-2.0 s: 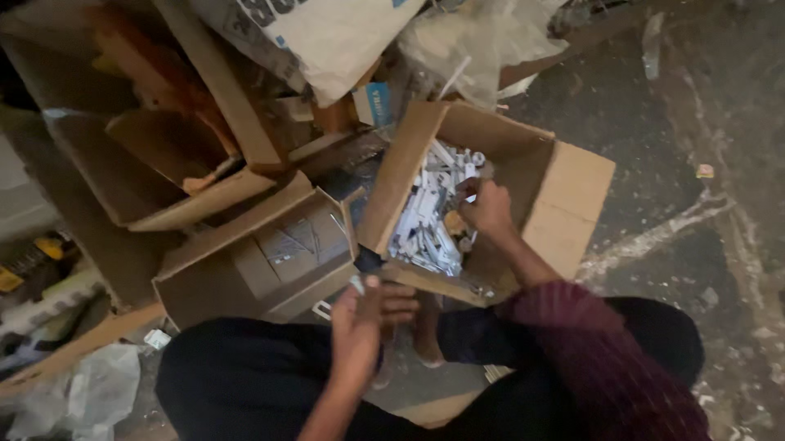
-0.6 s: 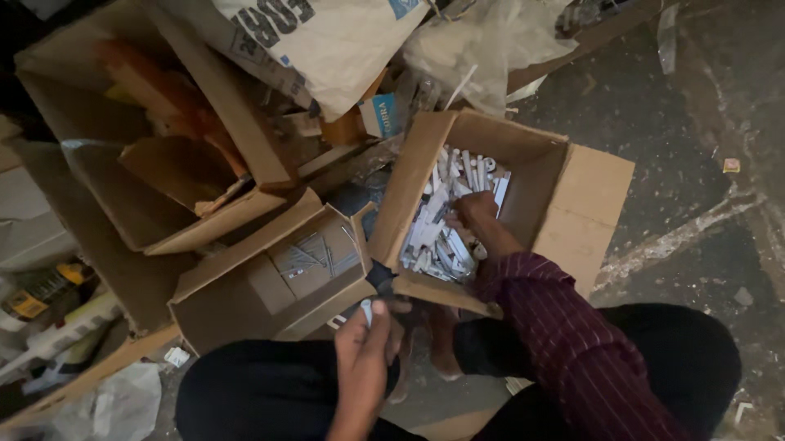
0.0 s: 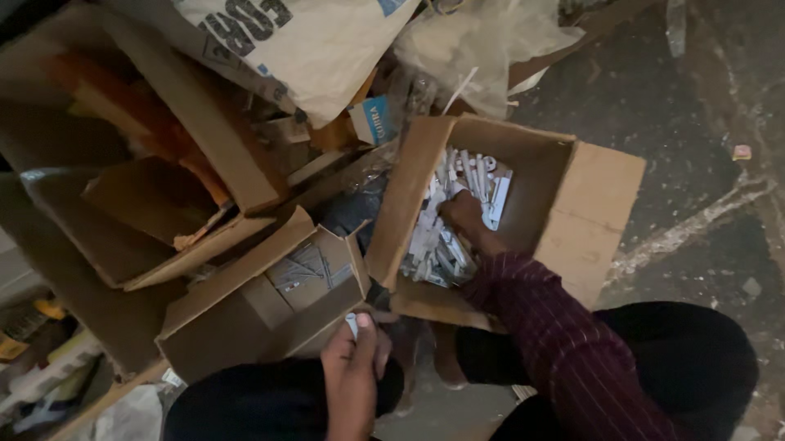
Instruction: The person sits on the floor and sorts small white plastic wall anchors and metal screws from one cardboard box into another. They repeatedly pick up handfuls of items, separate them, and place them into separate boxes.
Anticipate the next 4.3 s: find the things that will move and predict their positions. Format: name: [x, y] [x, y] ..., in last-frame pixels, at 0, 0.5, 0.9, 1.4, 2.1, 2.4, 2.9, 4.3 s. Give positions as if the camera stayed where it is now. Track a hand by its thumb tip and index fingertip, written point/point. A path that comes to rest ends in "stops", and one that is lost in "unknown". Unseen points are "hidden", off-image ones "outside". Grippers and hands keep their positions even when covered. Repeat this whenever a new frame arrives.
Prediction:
bunch of metal screws: [352, 323] [311, 329] [328, 339] [292, 374] [325, 374] [350, 367] [339, 354] [357, 352]
left hand: [363, 313]/[391, 326] [321, 327]/[342, 299] [329, 346]/[350, 322] [286, 347]/[314, 358] [350, 351]/[351, 358] [377, 349]/[378, 382] [358, 333]/[362, 370] [401, 340]/[389, 346]
right hand: [438, 205]/[450, 210] [442, 245]/[431, 242] [361, 368]/[342, 343] [435, 252]/[419, 240] [457, 190]/[467, 176] [448, 209]/[458, 203] [444, 194]/[451, 192] [463, 215]/[462, 200]

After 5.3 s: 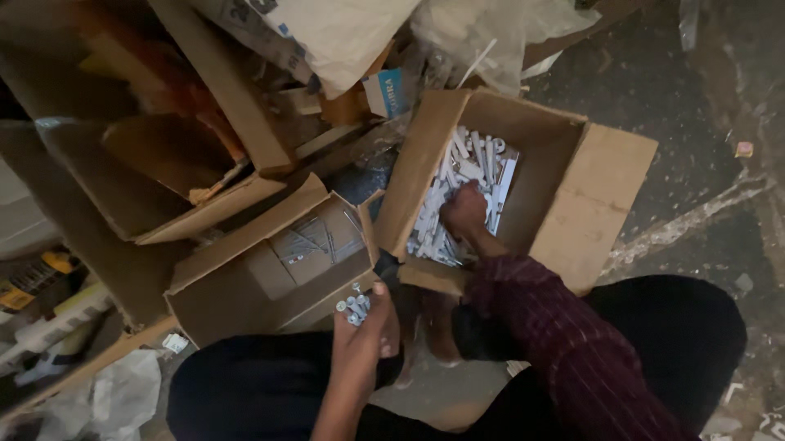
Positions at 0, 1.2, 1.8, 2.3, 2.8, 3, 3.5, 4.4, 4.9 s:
bunch of metal screws: [355, 306] [361, 303] [352, 307] [369, 308] [369, 318] [343, 314] [332, 315] [318, 298] [352, 289]
long metal screw: hidden [416, 296] [435, 294] [404, 352] hidden hidden hidden hidden hidden
left hand: [382, 285]/[378, 312] [412, 311]/[403, 294] [362, 291]/[391, 294] [386, 301]/[395, 315] [395, 317]/[393, 323] [372, 298]/[368, 320] [355, 302]/[359, 332] [324, 280]/[341, 269] [366, 278]/[374, 269]
right hand: [446, 206]/[466, 191] [419, 305]/[417, 288] [430, 304]/[425, 289] [410, 364]/[403, 351] [418, 333]/[427, 277] [475, 227]/[469, 207] [452, 190]/[461, 177] [414, 241]/[434, 197] [381, 336]/[354, 275]

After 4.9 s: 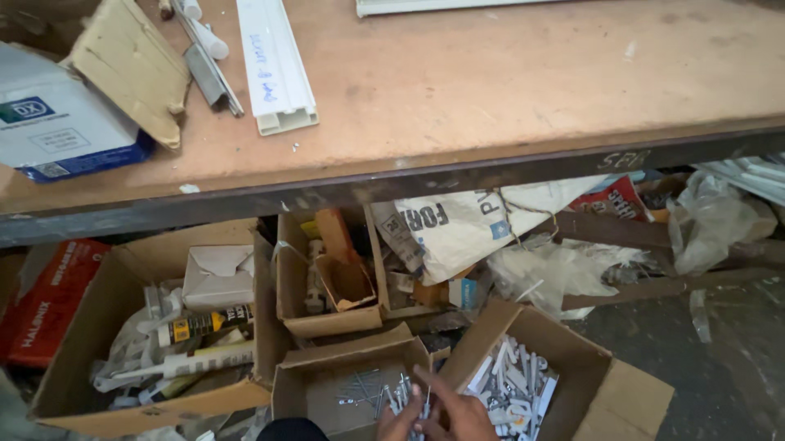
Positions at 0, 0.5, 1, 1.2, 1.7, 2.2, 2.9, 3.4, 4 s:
bunch of metal screws: [402, 397] [405, 388] [379, 392] [373, 401] [389, 392] [391, 387] [401, 390] [392, 387] [395, 386]
left hand: [417, 389]/[422, 386] [423, 381]/[424, 388] [399, 379]/[397, 398] [389, 385]/[389, 418] [411, 382]/[405, 415] [414, 383]/[408, 411] [430, 394]/[418, 413] [422, 388]/[408, 412] [424, 387]/[406, 408]
right hand: [429, 425]/[422, 365] [430, 423]/[440, 378] [507, 356]/[506, 355] [528, 371]/[534, 371] [524, 356]/[532, 356] [524, 347]/[525, 343] [491, 373]/[482, 350] [502, 360]/[508, 352] [476, 370]/[485, 370]

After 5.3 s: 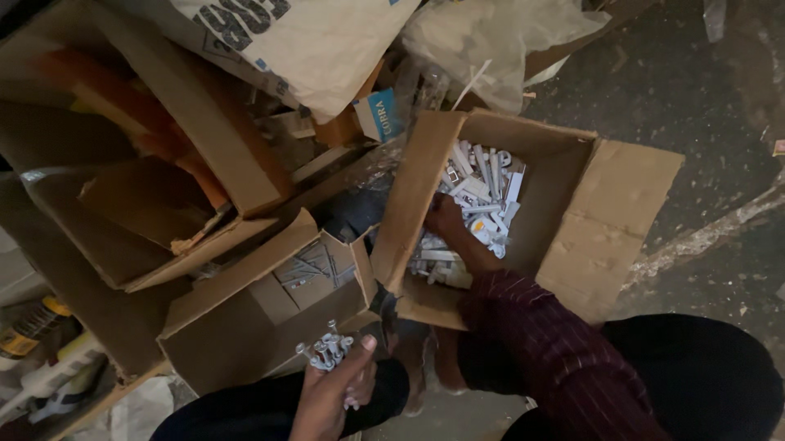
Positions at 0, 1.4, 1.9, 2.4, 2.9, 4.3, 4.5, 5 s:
bunch of metal screws: [328, 350] [324, 344] [320, 347] [321, 345] [318, 349] [318, 354] [281, 370] [323, 373]
left hand: [369, 340]/[352, 372] [362, 335]/[369, 343] [358, 336]/[362, 348] [360, 333]/[353, 349] [357, 336]/[343, 369] [347, 344]/[339, 350] [330, 368]/[327, 345] [354, 373]/[357, 364]
right hand: [416, 207]/[428, 205] [446, 214]/[444, 206] [448, 211]/[454, 197] [439, 212]/[442, 200] [457, 200]/[467, 194] [419, 278]/[427, 279] [371, 372]/[376, 355] [355, 397]/[354, 379]

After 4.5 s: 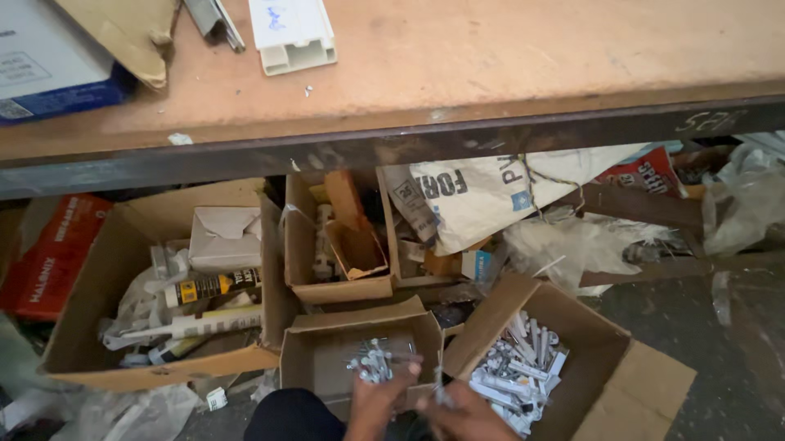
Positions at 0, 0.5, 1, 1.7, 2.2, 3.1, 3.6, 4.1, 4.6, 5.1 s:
bunch of metal screws: [373, 363] [402, 377] [408, 369] [414, 374] [413, 374] [366, 346] [349, 348] [344, 348] [372, 344] [389, 319]
left hand: [412, 372]/[408, 362] [428, 384]/[427, 384] [424, 373]/[414, 364] [441, 385]/[437, 375] [430, 375]/[428, 363] [384, 343]/[385, 362] [360, 328]/[361, 341] [343, 332]/[344, 334] [368, 326]/[333, 320] [382, 319]/[354, 300]
right hand: [425, 406]/[426, 402] [411, 415]/[410, 407] [438, 381]/[441, 404] [432, 392]/[427, 373] [431, 348]/[429, 331] [449, 367]/[444, 374] [524, 337]/[529, 322] [530, 335]/[541, 320] [571, 335]/[580, 316] [506, 366]/[503, 340]

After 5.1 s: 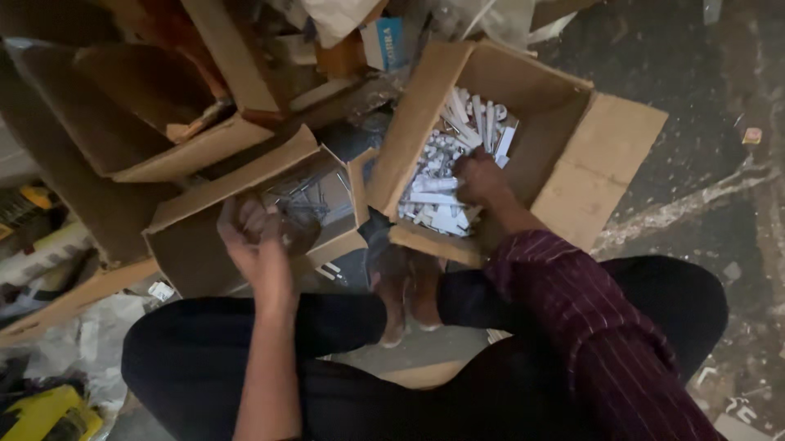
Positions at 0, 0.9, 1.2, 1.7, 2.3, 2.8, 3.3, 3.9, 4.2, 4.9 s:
white plastic piece: hidden hidden hidden [492, 167] [511, 98] [473, 128] [464, 131] stops
left hand: [275, 211]/[233, 195] [280, 210]/[259, 191] [282, 211]/[265, 196] [287, 209]/[265, 193] [291, 211]/[272, 189] [290, 207]/[266, 188] [289, 206]/[267, 187] [292, 206]/[273, 188] [293, 205]/[276, 189] [296, 206]/[280, 191]
right hand: [460, 198]/[454, 170] [474, 170]/[484, 147] [447, 201]/[435, 181] [455, 202]/[453, 187] [504, 134]/[515, 110] [486, 147]/[500, 115] [458, 201]/[469, 189] [485, 150]/[491, 149] [456, 164]/[461, 176] [430, 204]/[446, 189]

